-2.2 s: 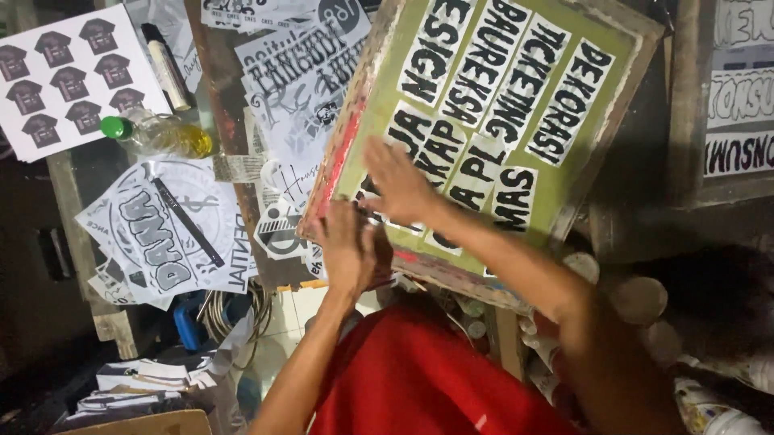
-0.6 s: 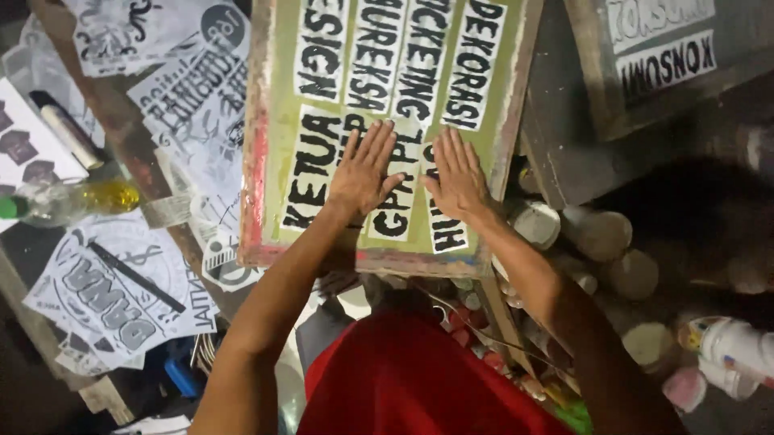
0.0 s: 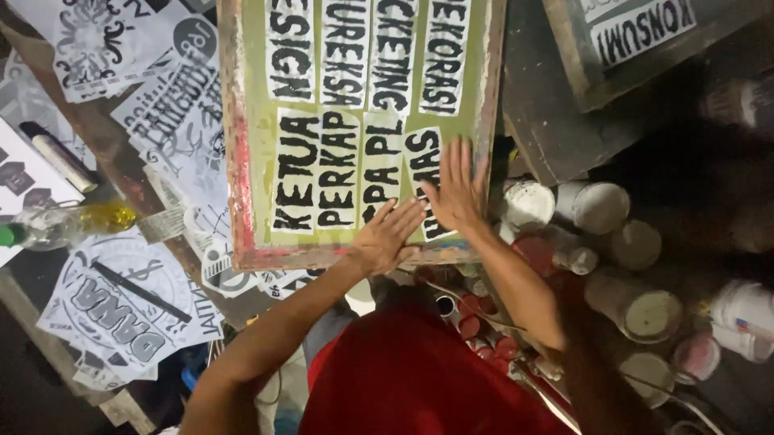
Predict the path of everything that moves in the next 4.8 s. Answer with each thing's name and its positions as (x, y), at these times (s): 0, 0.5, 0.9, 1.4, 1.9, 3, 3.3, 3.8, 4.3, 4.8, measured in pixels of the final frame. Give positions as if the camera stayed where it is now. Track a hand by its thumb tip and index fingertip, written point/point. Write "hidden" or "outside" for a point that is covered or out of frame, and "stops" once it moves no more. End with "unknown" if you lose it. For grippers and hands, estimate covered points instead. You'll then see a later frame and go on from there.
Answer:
left hand: (420, 250)/(426, 210) (363, 236)/(325, 193) (395, 249)/(388, 213) (380, 154)/(350, 113) (431, 152)/(399, 110) (450, 163)/(444, 115) (432, 140)/(430, 136) (367, 107)/(345, 73) (334, 104)/(314, 74) (313, 62)/(281, 33)
right hand: (418, 186)/(441, 149) (412, 224)/(439, 189) (422, 220)/(445, 188) (397, 69)/(407, 21) (385, 90)/(373, 47) (374, 65)/(375, 20) (404, 89)/(402, 57) (306, 63)/(289, 9) (302, 38)/outside (333, 129)/(307, 95)

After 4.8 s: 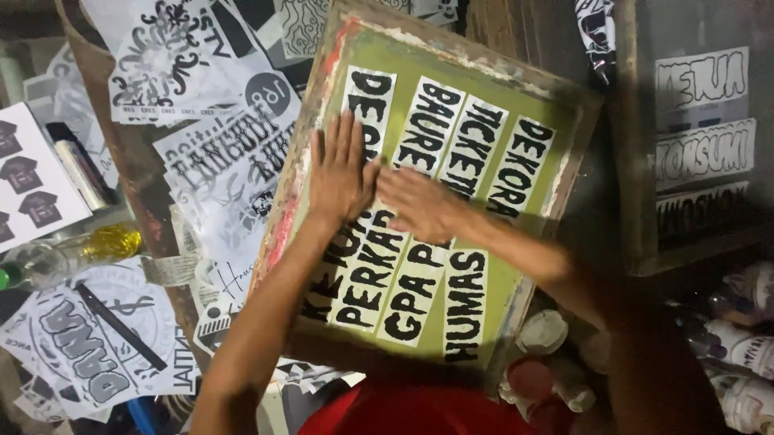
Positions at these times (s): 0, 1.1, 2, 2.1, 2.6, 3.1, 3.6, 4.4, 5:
paper strip lettered DESIGN: (360, 127) (344, 129) (345, 133) (343, 131) (344, 136) (371, 96) (372, 112) (370, 123) (370, 123)
left hand: (383, 154)/(358, 112) (409, 109)/(382, 63) (393, 153)/(355, 100) (392, 167)/(349, 118) (379, 232)/(335, 186) (372, 179)/(336, 133) (405, 196)/(361, 153) (475, 150)/(452, 96) (478, 209)/(457, 148)
right hand: (381, 221)/(364, 177) (448, 145)/(460, 101) (475, 215)/(483, 179) (467, 178)/(468, 158) (346, 77)/(334, 67) (387, 45)/(388, 40) (371, 119)/(365, 69) (476, 151)/(484, 107) (463, 223)/(486, 179)

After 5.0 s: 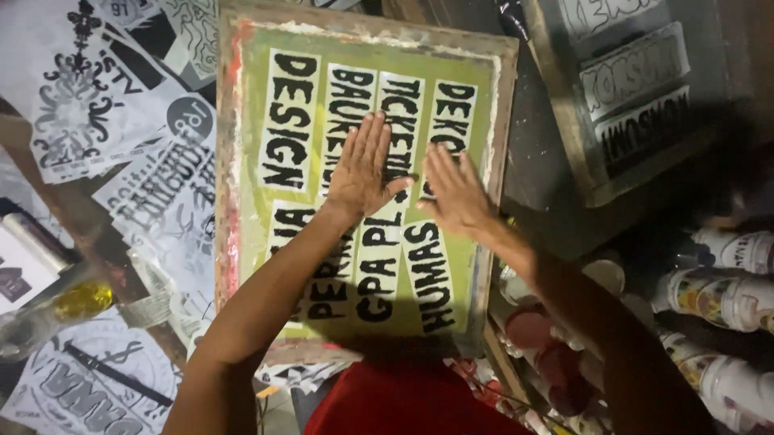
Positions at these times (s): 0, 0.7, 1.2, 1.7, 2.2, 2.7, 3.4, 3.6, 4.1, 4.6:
wooden screen-printing frame with green mesh: (365, 191) (365, 191) (365, 191) (365, 191) (365, 191) (365, 191) (368, 201) (376, 218) (383, 193) (380, 192)
left hand: (420, 182)/(388, 127) (320, 206)/(292, 168) (361, 235)/(336, 185) (402, 252)/(375, 201) (341, 297)/(314, 249) (346, 350)/(334, 296) (238, 255)/(235, 257) (247, 267)/(244, 268) (255, 249)/(252, 240) (249, 273)/(241, 265)
right hand: (413, 199)/(426, 150) (316, 206)/(313, 159) (384, 266)/(385, 222) (396, 273)/(408, 233) (405, 289)/(432, 253) (354, 337)/(368, 292) (496, 277)/(487, 280) (513, 282)/(501, 285) (508, 259)/(496, 265) (494, 273)/(498, 275)

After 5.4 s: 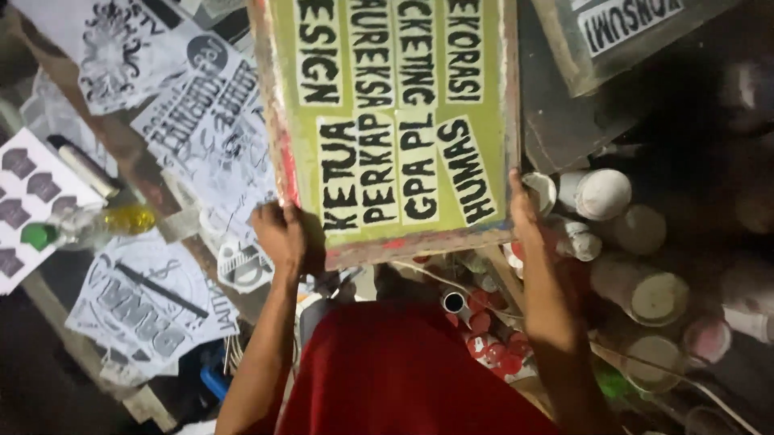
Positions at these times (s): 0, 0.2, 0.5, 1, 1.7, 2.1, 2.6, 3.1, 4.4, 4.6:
paper strip lettered KETUA: (339, 174) (339, 174) (339, 174) (337, 175) (331, 173) (209, 201) (304, 185) (327, 168) (332, 166) (334, 165)
left hand: (288, 204)/(276, 200) (348, 193)/(333, 166) (368, 173)/(335, 134) (359, 260)/(338, 221) (332, 215)/(351, 213) (198, 204)/(179, 182) (303, 206)/(287, 177) (316, 225)/(305, 200) (315, 238)/(305, 210) (316, 237)/(305, 210)
right hand: (509, 172)/(514, 186) (463, 170)/(498, 157) (438, 194)/(473, 174) (353, 228)/(347, 218) (353, 221)/(347, 215) (302, 199)/(326, 166) (343, 154)/(338, 155) (351, 137)/(351, 110) (349, 119)/(350, 93) (350, 119)/(351, 92)

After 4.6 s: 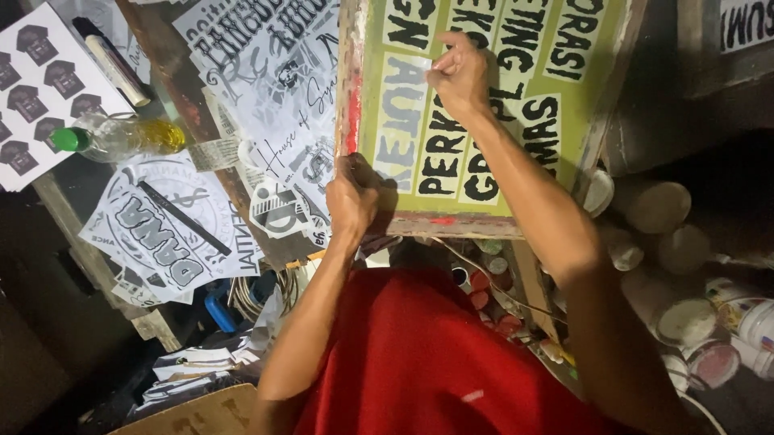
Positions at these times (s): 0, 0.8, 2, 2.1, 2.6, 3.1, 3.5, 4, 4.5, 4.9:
paper strip lettered PERKAP: (446, 135) (446, 135) (446, 135) (452, 133) (472, 138) (448, 131) (448, 134) (454, 132) stops
left hand: (365, 196)/(359, 165) (361, 196)/(361, 168) (385, 183)/(384, 153) (387, 175)/(386, 144) (462, 144)/(452, 133) (421, 121)/(435, 86) (456, 140)/(464, 98) (455, 171)/(464, 112) (456, 176)/(460, 115) (495, 74)/(483, 19)
right hand: (428, 71)/(439, 39) (441, 99)/(443, 92) (439, 195)/(430, 188) (442, 198)/(431, 186) (477, 208)/(503, 198) (441, 194)/(456, 190) (441, 193)/(456, 190) (438, 204)/(442, 191) (522, 185)/(522, 180) (507, 112)/(534, 79)

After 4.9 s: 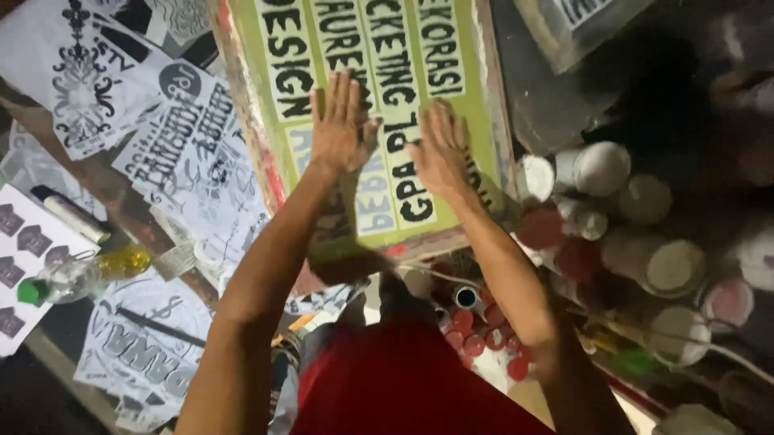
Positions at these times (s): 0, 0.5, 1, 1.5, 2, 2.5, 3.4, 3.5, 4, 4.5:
left hand: (379, 117)/(355, 78) (378, 78)/(354, 38) (365, 137)/(346, 98) (364, 146)/(349, 123) (368, 145)/(342, 108) (374, 148)/(346, 110) (380, 32)/outside (380, 27)/outside (386, 55)/(354, 14) (391, 146)/(349, 109)
right hand: (408, 142)/(421, 108) (370, 57)/(381, 18) (372, 33)/outside outside outside outside outside outside outside outside

